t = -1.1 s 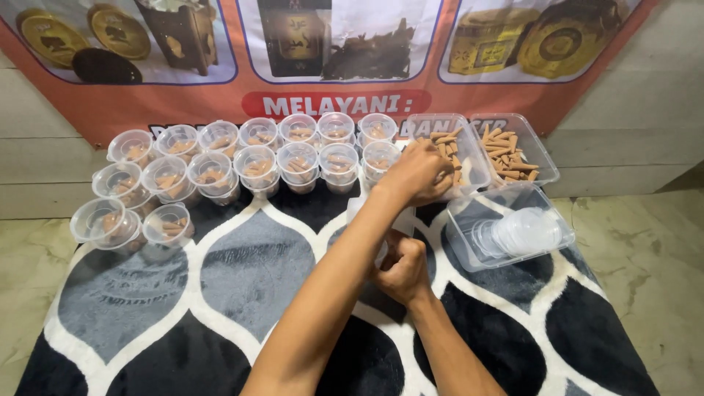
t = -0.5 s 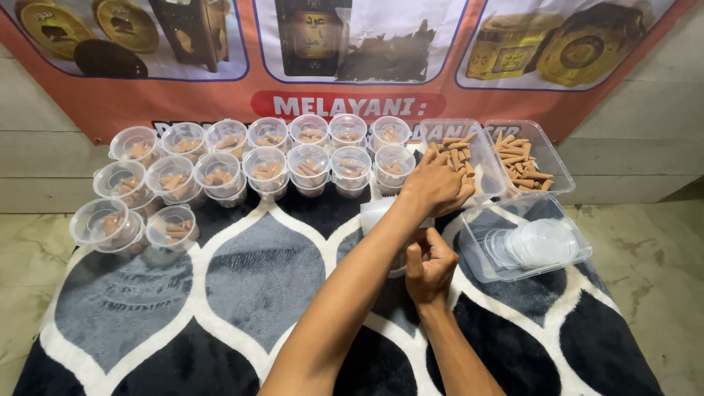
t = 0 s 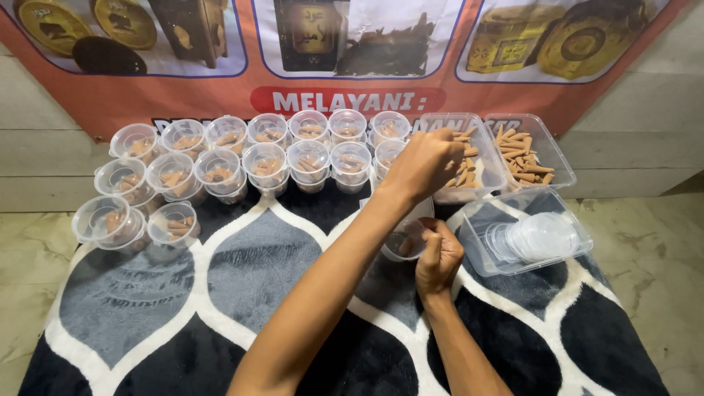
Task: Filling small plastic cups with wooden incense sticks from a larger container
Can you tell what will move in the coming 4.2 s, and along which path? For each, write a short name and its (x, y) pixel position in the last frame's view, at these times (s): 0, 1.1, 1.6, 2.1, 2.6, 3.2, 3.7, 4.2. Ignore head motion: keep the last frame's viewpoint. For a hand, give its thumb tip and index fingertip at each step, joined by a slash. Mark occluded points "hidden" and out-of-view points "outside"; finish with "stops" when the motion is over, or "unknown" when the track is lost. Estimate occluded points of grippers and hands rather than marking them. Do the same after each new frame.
brown incense cone: hidden hidden hidden hidden (461, 162) (421, 228) hidden hidden
left hand: (455, 165)/(452, 167) (467, 171)/(451, 182) (472, 177)/(455, 176) (464, 180)/(449, 181) (461, 168)/(469, 168) (421, 236)/(425, 227) (479, 185)/(460, 187) (474, 187)/(462, 188)
right hand: (419, 228)/(405, 225) (424, 231)/(413, 227) (425, 233)/(415, 228) (426, 230)/(415, 228) (421, 228)/(411, 228) (431, 230)/(420, 227) (432, 227)/(421, 236) (434, 234)/(425, 245)

